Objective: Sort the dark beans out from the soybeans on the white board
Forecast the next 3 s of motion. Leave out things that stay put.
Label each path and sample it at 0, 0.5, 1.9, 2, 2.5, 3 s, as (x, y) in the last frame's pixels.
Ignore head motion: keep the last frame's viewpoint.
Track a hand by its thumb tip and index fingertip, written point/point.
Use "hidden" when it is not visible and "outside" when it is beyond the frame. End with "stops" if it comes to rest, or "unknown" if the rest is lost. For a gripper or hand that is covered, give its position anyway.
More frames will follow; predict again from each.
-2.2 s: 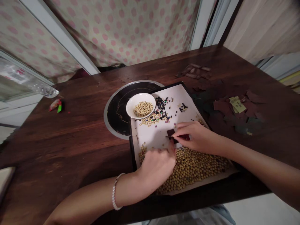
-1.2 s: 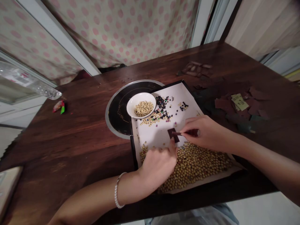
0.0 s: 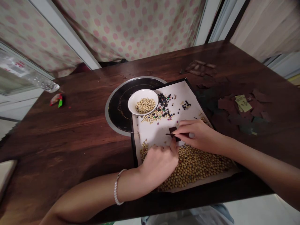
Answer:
brown sandpaper piece with green backing: (173, 134) (178, 134) (177, 125) (177, 125) (176, 123) (175, 122)
left hand: (170, 150)/(172, 139) (170, 150)/(173, 139) (177, 148)/(183, 142) (176, 149)/(186, 142) (176, 148)/(181, 145) (177, 142)/(179, 146)
right hand: (178, 134)/(176, 142) (182, 135)/(178, 140) (183, 125)/(181, 130) (183, 125)/(181, 130) (182, 123)/(179, 127) (183, 124)/(179, 127)

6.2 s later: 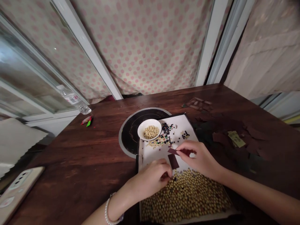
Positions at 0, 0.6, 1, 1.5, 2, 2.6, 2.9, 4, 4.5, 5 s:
brown sandpaper piece with green backing: (173, 151) (174, 151) (175, 150) (179, 154) (174, 156) (171, 159) (172, 161) (171, 161) stops
left hand: (166, 178)/(171, 182) (170, 159)/(174, 160) (169, 161)/(172, 157) (172, 168)/(172, 158) (175, 175)/(177, 174) (174, 175)/(175, 177) (173, 175)/(175, 177) unknown
right hand: (179, 152)/(176, 155) (180, 152)/(178, 154) (181, 151)/(179, 153) (186, 155)/(184, 158) (182, 158)/(178, 163) (182, 169)/(174, 166) (184, 170)/(173, 166) (189, 167)/(171, 165) (188, 165)/(171, 165) (190, 168)/(171, 166)

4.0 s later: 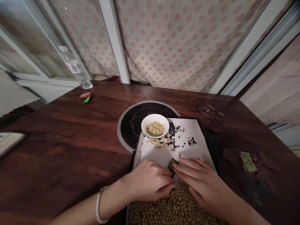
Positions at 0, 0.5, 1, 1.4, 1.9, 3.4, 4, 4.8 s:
right hand: (193, 179)/(172, 171) (193, 177)/(172, 171) (194, 180)/(172, 171) (193, 179)/(172, 172) (192, 180)/(173, 173) (190, 186)/(175, 173) (191, 186)/(174, 173) (194, 185)/(175, 173)

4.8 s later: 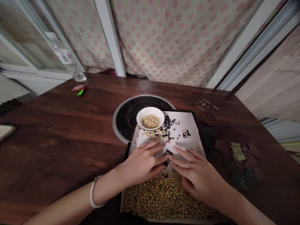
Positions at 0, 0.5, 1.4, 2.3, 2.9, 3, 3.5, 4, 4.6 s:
brown sandpaper piece with green backing: (168, 156) (169, 155) (171, 157) (175, 160) (177, 156) (177, 156) (175, 158) (170, 160) (174, 160)
left hand: (162, 166)/(169, 157) (163, 165)/(171, 154) (163, 162)/(168, 154) (162, 160)/(171, 152) (164, 161)/(170, 156) (164, 162)/(170, 157) (166, 163)/(170, 161) (165, 170)/(162, 172) (164, 172)/(160, 171)
right hand: (185, 173)/(168, 163) (182, 170)/(167, 162) (180, 164)/(170, 156) (183, 162)/(171, 157) (179, 165)/(173, 166) (179, 166)/(173, 168) (176, 165)/(174, 168) (173, 163)/(169, 166) (170, 146)/(166, 147)

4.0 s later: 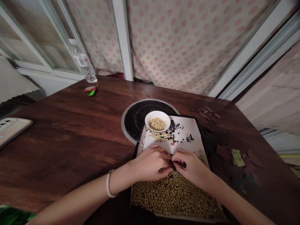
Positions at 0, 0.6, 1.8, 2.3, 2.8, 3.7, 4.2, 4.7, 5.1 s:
right hand: (178, 163)/(175, 166) (177, 147)/(173, 148) (156, 126)/(149, 125) (157, 122)/(151, 122) (156, 124)/(150, 125) (157, 123)/(150, 123) (156, 125)/(149, 125) (162, 120)/(154, 121) (174, 157)/(169, 159)

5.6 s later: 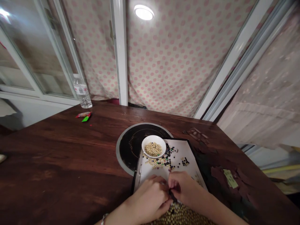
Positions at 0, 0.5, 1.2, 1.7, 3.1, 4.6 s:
brown sandpaper piece with green backing: (181, 190) (181, 190) (183, 187) (180, 189) (177, 195) (173, 198)
dark brown sandpaper rectangle: (173, 196) (173, 194) (174, 188) (176, 196) (174, 195) (173, 203)
left hand: (171, 203)/(166, 207) (171, 204)/(167, 206) (170, 203)/(170, 201) (171, 196)/(174, 198) (172, 205)/(176, 186) (173, 210)/(176, 189)
right hand: (177, 192)/(172, 191) (165, 154)/(162, 151) (188, 191)/(183, 187) (192, 197)/(185, 193) (187, 201)/(180, 202) (181, 203)/(175, 211)

